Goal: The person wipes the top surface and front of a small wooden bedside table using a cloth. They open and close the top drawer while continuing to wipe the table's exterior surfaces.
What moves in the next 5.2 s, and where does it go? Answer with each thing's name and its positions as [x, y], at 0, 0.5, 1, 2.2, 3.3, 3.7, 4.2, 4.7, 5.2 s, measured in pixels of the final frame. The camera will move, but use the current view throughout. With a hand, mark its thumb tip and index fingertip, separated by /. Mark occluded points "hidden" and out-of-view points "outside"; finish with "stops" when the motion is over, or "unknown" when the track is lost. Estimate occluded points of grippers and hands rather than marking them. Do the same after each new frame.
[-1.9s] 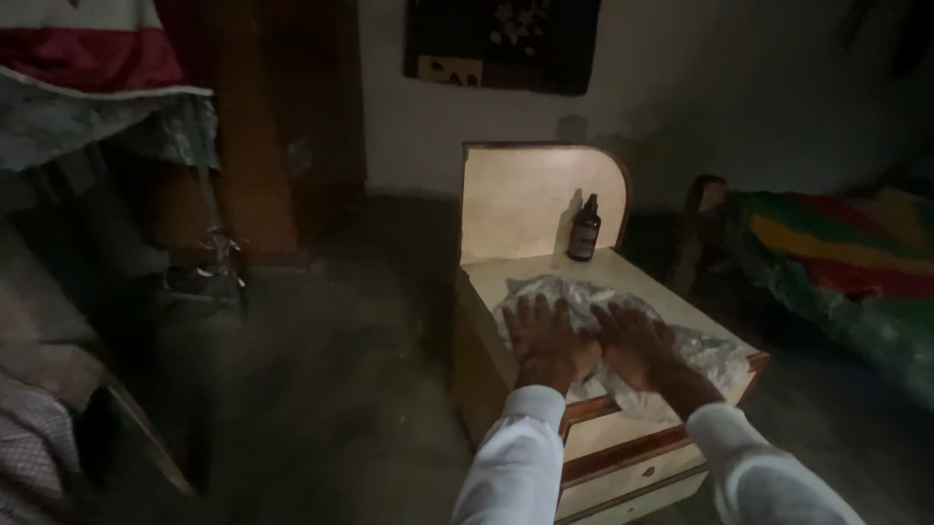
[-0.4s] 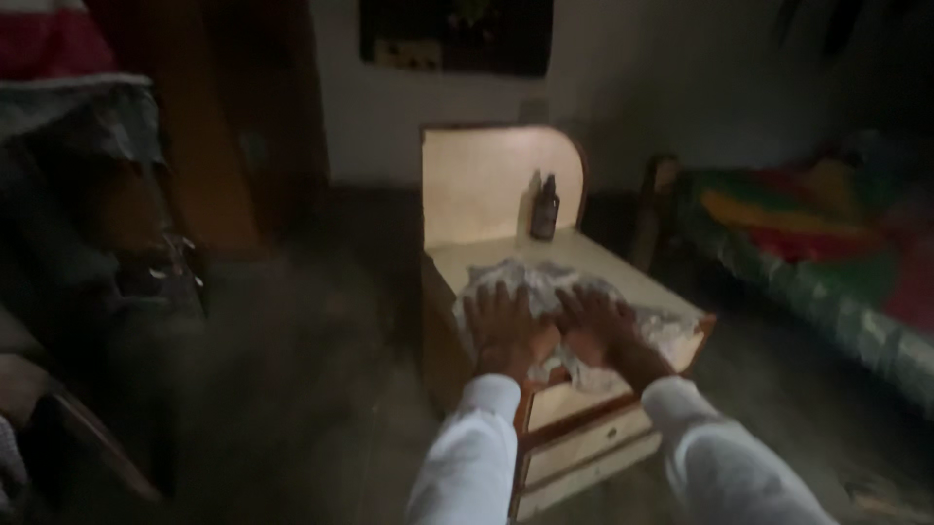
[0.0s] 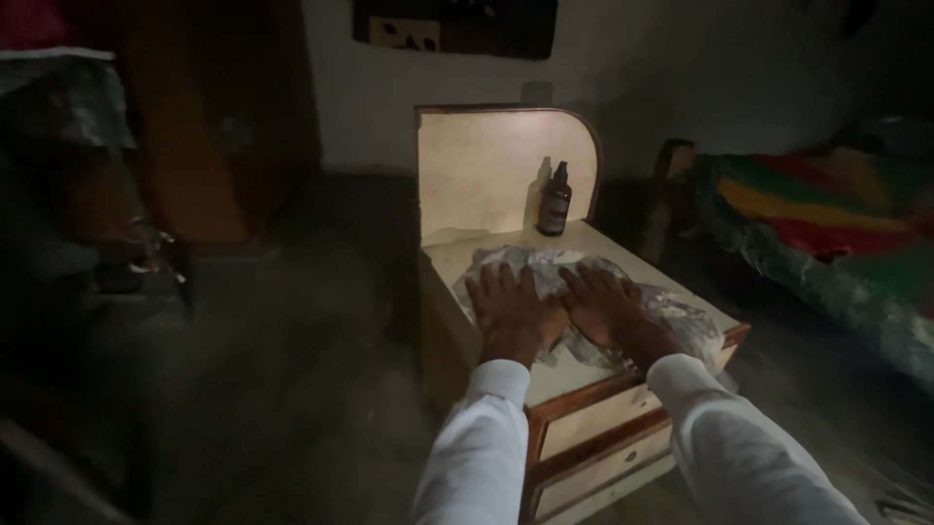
grey-white patterned cloth: [576, 299] [583, 297] [605, 320] [521, 258] [529, 257] stops
dark brown spray bottle: [555, 201] [555, 201] [555, 201] [566, 188] [585, 374] [587, 376] [594, 378] [713, 345] [722, 344]
left hand: [556, 293]/[522, 261] [557, 294]/[521, 262] [597, 329]/[569, 289] [508, 263]/[482, 239] [500, 260]/[482, 249] [501, 262]/[483, 254] [499, 262]/[482, 253] [501, 263]/[484, 259] [503, 264]/[484, 249]
right hand: [565, 303]/[567, 272] [552, 302]/[560, 270] [601, 328]/[608, 290] [553, 189]/[577, 170] [561, 391]/[531, 317] [570, 393]/[536, 319] [567, 387]/[545, 318] [685, 347]/[673, 293] [693, 346]/[692, 290]

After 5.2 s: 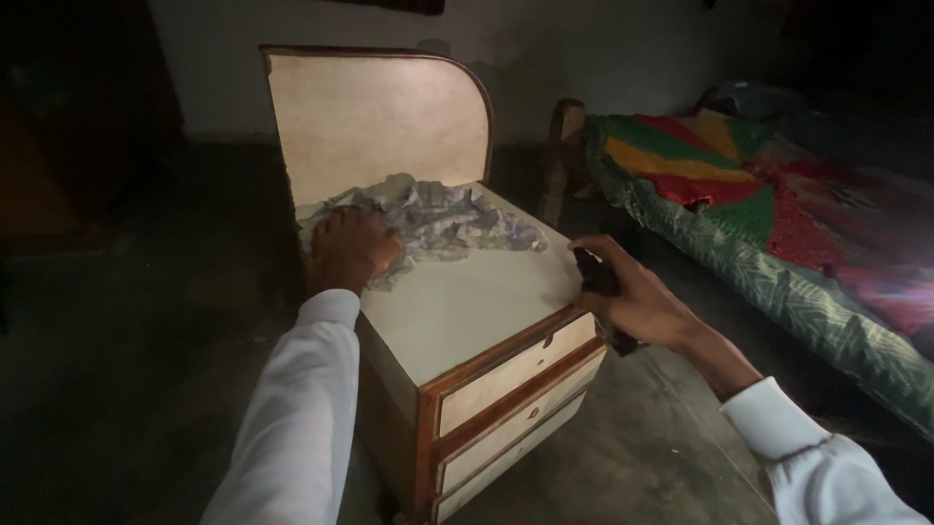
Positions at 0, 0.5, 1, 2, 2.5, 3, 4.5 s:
grey-white patterned cloth: [420, 222] [421, 223] [416, 223] [427, 226] [430, 222] [487, 277] [423, 291]
dark brown spray bottle: [604, 299] [536, 328] [570, 302] [585, 217] [581, 217] [588, 224] [581, 225]
left hand: [392, 232]/[371, 217] [391, 234]/[370, 220] [390, 233]/[367, 219] [392, 236]/[372, 221] [404, 248]/[407, 226] [531, 316]/[527, 282] [482, 348]/[455, 294]
right hand: [580, 303]/[579, 247] [509, 339]/[489, 276] [536, 307]/[539, 258] [573, 199]/[620, 154] [555, 219]/[604, 191] [570, 210]/[591, 194] [433, 291]/[437, 258]

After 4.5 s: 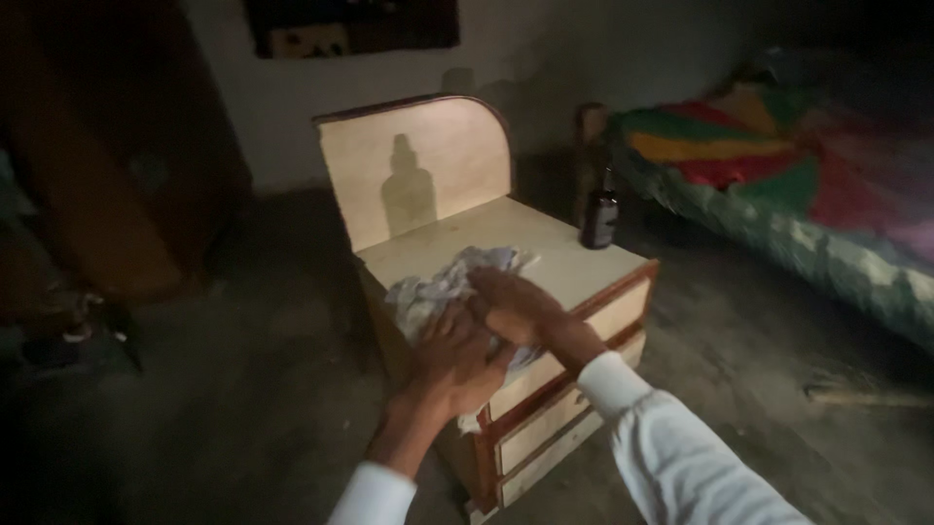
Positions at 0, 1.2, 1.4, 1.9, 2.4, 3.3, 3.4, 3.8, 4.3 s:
grey-white patterned cloth: [455, 299] [618, 355] [611, 375] [571, 390] [600, 386] [613, 373] [598, 389] [562, 405] [614, 366]
left hand: [511, 342]/[483, 298] [595, 409]/[592, 403] [581, 427]/[587, 409] [541, 480]/[538, 462] [583, 457]/[577, 445] [599, 462]/[582, 422] [589, 474]/[574, 435] [560, 495]/[542, 459] [598, 450]/[593, 423]
right hand: [465, 298]/[466, 270] [600, 421]/[619, 357] [606, 442]/[612, 375] [569, 449]/[594, 382] [597, 418]/[602, 372] [607, 399]/[601, 361] [601, 418]/[596, 375] [575, 444]/[566, 399] [613, 390]/[615, 354]

